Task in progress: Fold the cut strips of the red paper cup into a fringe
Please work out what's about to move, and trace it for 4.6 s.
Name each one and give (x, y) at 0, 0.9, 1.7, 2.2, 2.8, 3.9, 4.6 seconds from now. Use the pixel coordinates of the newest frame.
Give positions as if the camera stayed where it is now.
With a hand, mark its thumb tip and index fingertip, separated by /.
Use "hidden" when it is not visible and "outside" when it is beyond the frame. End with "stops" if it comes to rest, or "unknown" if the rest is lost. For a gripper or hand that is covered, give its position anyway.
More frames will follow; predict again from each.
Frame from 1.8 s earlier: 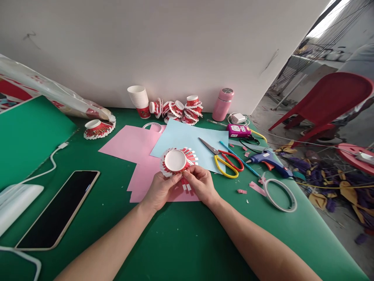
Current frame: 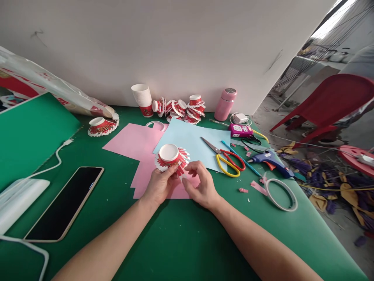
red fringed paper cup: (171, 158) (174, 161) (177, 163) (177, 162) (179, 162) (187, 156) (186, 158)
left hand: (180, 164)/(177, 161) (183, 167)/(181, 164) (186, 172)/(186, 163) (187, 173)/(186, 162) (186, 173)/(187, 163) (188, 171)/(187, 174) (188, 172)/(187, 169)
right hand: (186, 176)/(186, 171) (184, 174)/(182, 174) (187, 169)/(188, 175) (187, 168)/(190, 175) (185, 170)/(188, 177) (189, 166)/(192, 174) (188, 167)/(190, 176)

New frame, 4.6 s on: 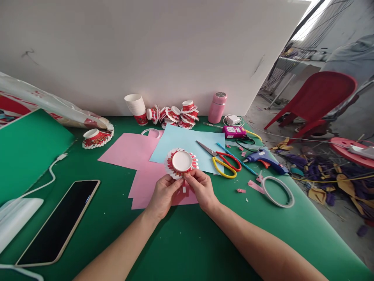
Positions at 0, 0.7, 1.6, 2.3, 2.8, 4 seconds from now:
red fringed paper cup: (182, 163) (179, 163) (167, 161) (172, 164) stops
left hand: (184, 177)/(184, 175) (183, 177)/(184, 175) (172, 168)/(172, 165) (179, 173)/(180, 168) (181, 175)/(181, 171) (179, 175)/(178, 171)
right hand: (185, 173)/(187, 182) (183, 174)/(184, 182) (187, 181)/(181, 172) (188, 171)/(187, 175) (187, 175)/(185, 177) (185, 173)/(185, 179)

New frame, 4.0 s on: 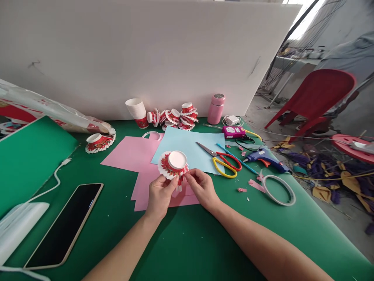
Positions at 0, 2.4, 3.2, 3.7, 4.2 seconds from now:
red fringed paper cup: (175, 163) (171, 168) (172, 168) (163, 165) (169, 164)
left hand: (180, 176)/(179, 172) (178, 175)/(177, 167) (177, 176)/(180, 169) (171, 170)/(169, 165) (175, 173)/(175, 171)

